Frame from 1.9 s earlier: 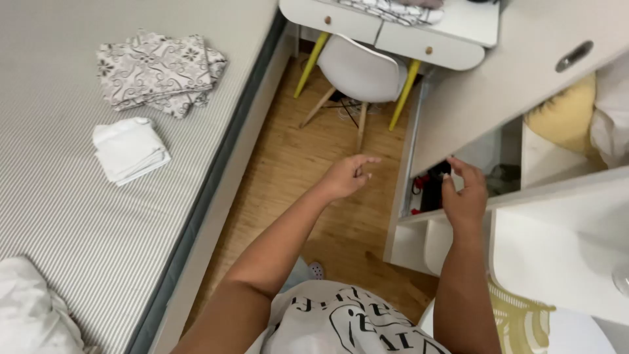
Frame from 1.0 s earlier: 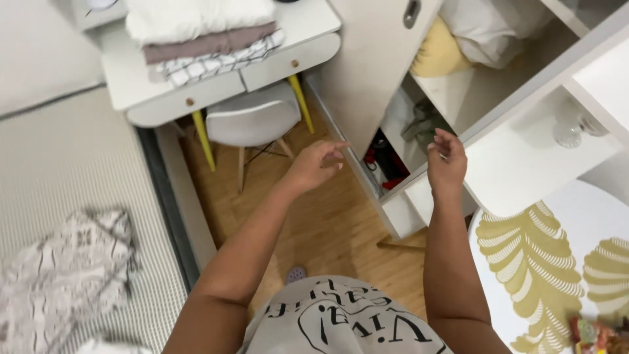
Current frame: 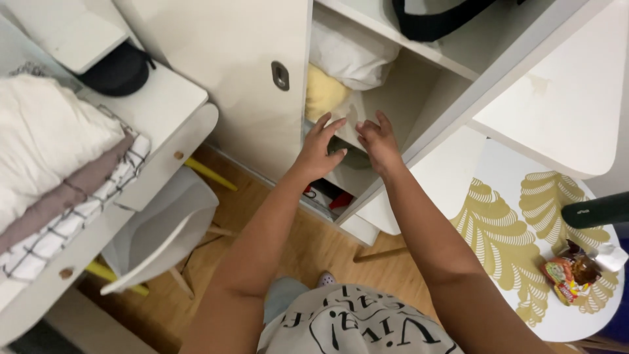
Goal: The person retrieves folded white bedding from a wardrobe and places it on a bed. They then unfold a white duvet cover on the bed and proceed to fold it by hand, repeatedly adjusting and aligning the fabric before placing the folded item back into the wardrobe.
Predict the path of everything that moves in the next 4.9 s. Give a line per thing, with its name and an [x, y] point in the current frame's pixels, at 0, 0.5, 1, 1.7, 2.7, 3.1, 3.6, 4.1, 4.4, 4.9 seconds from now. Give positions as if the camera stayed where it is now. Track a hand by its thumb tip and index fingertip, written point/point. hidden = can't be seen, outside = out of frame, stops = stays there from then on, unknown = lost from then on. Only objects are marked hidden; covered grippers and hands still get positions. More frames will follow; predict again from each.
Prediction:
bulky white blanket: [351, 54] [359, 66] [377, 91] [366, 111] [359, 43] [377, 68] [387, 45] [436, 92] stops
yellow blanket: [323, 92] [323, 92] [323, 92] [323, 92] [323, 92] [323, 92] [323, 92] [332, 69] [320, 58] [329, 61]
left hand: [344, 153]/[345, 119] [332, 151]/[335, 116] [347, 100]/[339, 118] [347, 173]/[350, 149] [368, 94]/[361, 48] [353, 138]/[352, 102] [343, 134]/[348, 98] [333, 120]/[329, 78] [328, 116]/[314, 69] [324, 120]/[302, 90]
right hand: [362, 125]/[378, 113] [365, 73]/[378, 78] [378, 137]/[384, 133] [402, 184]/[364, 171] [380, 118]/[371, 107] [394, 128]/[378, 131] [424, 90]/[406, 90] [331, 119]/[352, 123] [321, 102]/[335, 102] [378, 130]/[379, 128]

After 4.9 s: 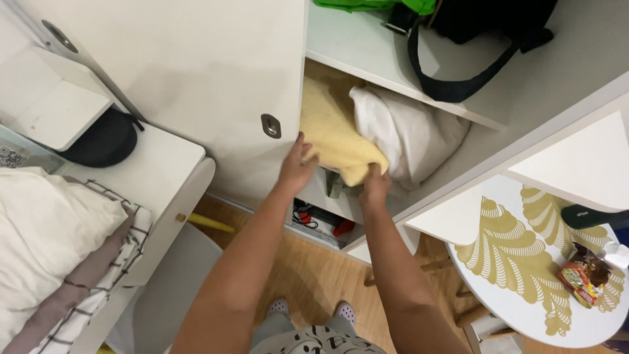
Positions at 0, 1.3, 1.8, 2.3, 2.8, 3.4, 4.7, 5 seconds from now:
yellow blanket: [337, 130] [344, 146] [387, 139] [371, 141] [338, 145] [342, 119] [269, 113] [269, 113]
left hand: [322, 161]/[295, 132] [305, 160]/[313, 173] [377, 164]/[366, 132] [362, 157]/[351, 138] [341, 176]/[305, 181] [327, 117]/[324, 116] [294, 189]/[283, 176] [260, 257]/[256, 236]
right hand: [373, 162]/[373, 158] [398, 186]/[394, 181] [368, 202]/[394, 188] [381, 201]/[402, 193] [373, 210]/[371, 209] [370, 172]/[376, 164] [336, 209]/[346, 185] [289, 244]/[285, 221]

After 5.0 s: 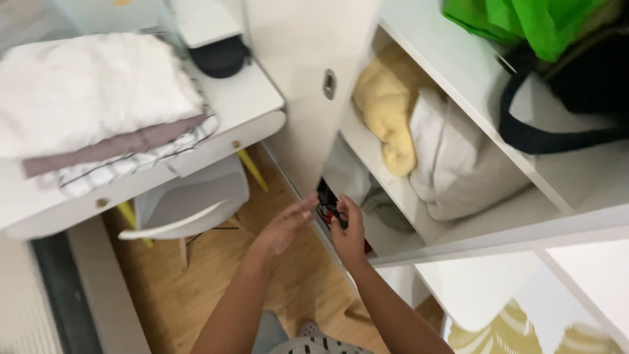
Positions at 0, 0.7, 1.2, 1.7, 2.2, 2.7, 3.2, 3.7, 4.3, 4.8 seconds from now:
left hand: [308, 212]/[313, 196] outside/[173, 337] outside outside outside outside outside outside outside outside
right hand: [335, 217]/[342, 196] [183, 329]/[166, 315] outside outside outside outside outside outside outside outside

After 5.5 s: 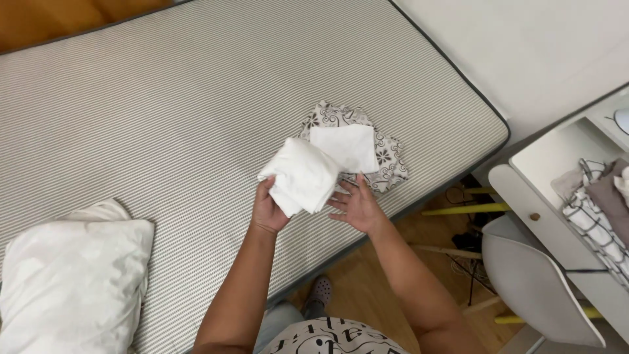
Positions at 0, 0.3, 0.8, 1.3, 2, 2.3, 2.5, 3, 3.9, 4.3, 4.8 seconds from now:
folded white linen stack: [300, 177] [369, 192] [488, 270] outside outside outside outside outside outside stops
left hand: [273, 175]/[290, 164] [334, 186]/[344, 175] [432, 240]/[437, 225] outside outside outside outside outside outside outside outside
right hand: [360, 173]/[339, 181] [398, 195]/[386, 175] [521, 297]/[517, 267] outside outside outside outside outside outside outside outside

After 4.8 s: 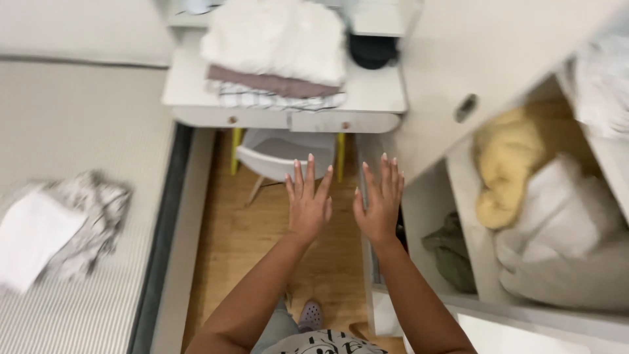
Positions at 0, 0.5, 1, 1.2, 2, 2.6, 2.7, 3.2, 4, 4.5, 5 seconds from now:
left hand: [326, 200]/[330, 167] [168, 263]/[139, 239] outside outside outside outside outside outside outside outside outside
right hand: [360, 189]/[366, 163] [192, 252]/[172, 231] outside outside outside outside outside outside outside outside outside

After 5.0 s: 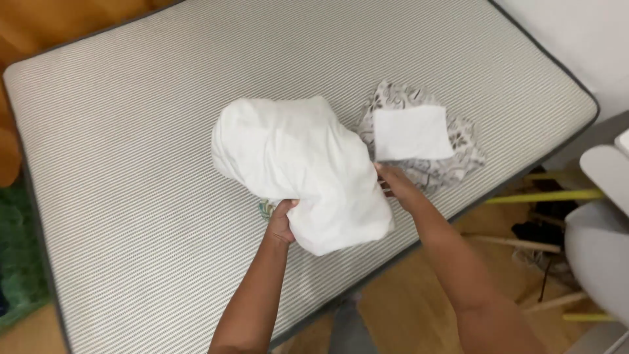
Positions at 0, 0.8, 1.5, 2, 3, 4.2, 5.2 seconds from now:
small folded white cloth: [413, 133] [416, 135] [395, 115] [165, 202] outside outside outside
grey patterned folded linens: [437, 157] [449, 131] [380, 140] [84, 204] outside outside outside
bundle of folded white and floral sheets: [305, 172] [316, 185] [296, 198] [215, 225] [84, 250] [5, 224] outside
left hand: [295, 200]/[305, 189] [336, 184]/[337, 187] [296, 219]/[296, 217] [185, 265]/[196, 248] outside outside outside
right hand: [374, 163]/[369, 167] [417, 180]/[427, 142] [405, 162]/[411, 144] [252, 236]/[234, 191] outside outside outside

